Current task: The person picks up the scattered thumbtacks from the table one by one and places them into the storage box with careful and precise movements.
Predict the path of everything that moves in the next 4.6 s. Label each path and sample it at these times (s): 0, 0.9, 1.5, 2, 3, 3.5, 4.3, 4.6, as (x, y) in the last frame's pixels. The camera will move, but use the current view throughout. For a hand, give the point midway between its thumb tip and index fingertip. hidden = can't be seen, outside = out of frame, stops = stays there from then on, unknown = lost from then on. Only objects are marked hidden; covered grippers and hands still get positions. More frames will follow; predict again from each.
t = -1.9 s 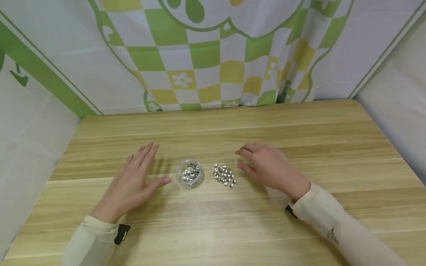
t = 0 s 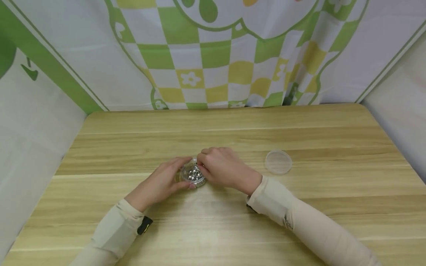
silver thumbtack: hidden (231, 164) (230, 164) (205, 161) hidden hidden hidden hidden
silver thumbtack: hidden hidden hidden hidden hidden (237, 172) (213, 166) (192, 170)
right hand: (197, 166) (226, 164) (229, 164) (202, 161) (220, 160) (235, 171) (209, 164) (189, 168)

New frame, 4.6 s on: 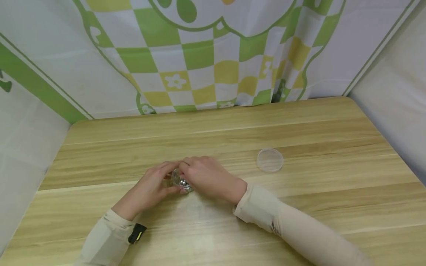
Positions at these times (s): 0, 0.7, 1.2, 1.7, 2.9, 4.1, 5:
silver thumbtack: hidden hidden hidden (230, 178) (186, 171) hidden hidden
right hand: (178, 173) (181, 174) (218, 171) (228, 181) (184, 170) (215, 175) (219, 179)

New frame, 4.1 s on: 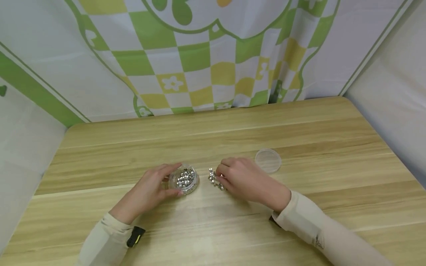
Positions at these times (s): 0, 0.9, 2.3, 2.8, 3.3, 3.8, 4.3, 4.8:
silver thumbtack: hidden hidden hidden hidden (223, 179) (194, 172) (176, 176) (175, 177)
right hand: (213, 176) (217, 180) (191, 169) (217, 177) (222, 180) (191, 173) (171, 176) (170, 179)

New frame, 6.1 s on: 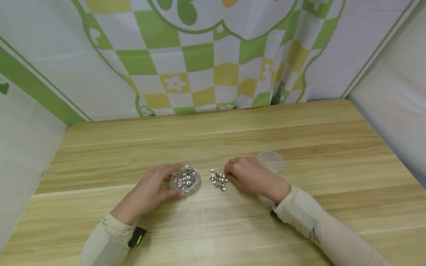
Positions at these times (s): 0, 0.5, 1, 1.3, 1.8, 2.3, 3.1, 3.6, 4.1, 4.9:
silver thumbtack: (226, 175) (204, 172) (180, 171) (181, 172) hidden hidden hidden hidden hidden hidden
silver thumbtack: hidden hidden hidden hidden hidden (223, 174) (224, 176) (186, 169) (182, 170) hidden
right hand: (222, 176) (199, 172) (176, 170) (177, 169) (199, 170) (219, 173) (221, 176) (183, 168) (176, 169) (211, 170)

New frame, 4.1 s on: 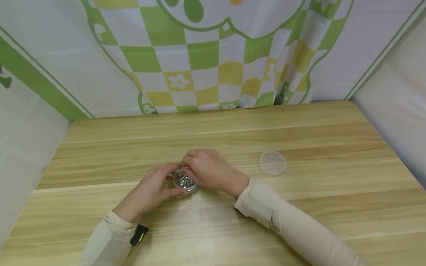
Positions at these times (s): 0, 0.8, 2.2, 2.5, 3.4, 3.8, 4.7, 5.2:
silver thumbtack: hidden hidden hidden hidden hidden (224, 180) (214, 171) (187, 168)
right hand: (179, 168) (214, 170) (185, 171) (180, 170) (216, 173) (220, 183) (208, 171) (182, 168)

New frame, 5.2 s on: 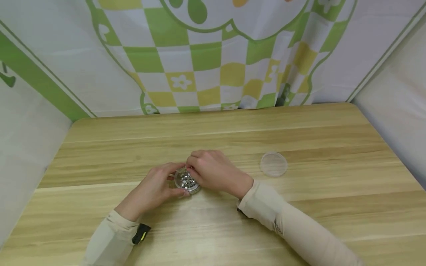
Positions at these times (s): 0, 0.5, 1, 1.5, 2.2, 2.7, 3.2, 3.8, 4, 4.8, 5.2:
silver thumbtack: hidden hidden (225, 187) (224, 187) (196, 169) (188, 167) hidden hidden hidden hidden hidden
silver thumbtack: hidden hidden hidden hidden hidden hidden hidden (226, 179) (224, 179) (182, 176) (182, 178)
right hand: (183, 168) (191, 169) (217, 179) (220, 189) (191, 170) (183, 166) (203, 168) (224, 182) (224, 182) (179, 176) (178, 179)

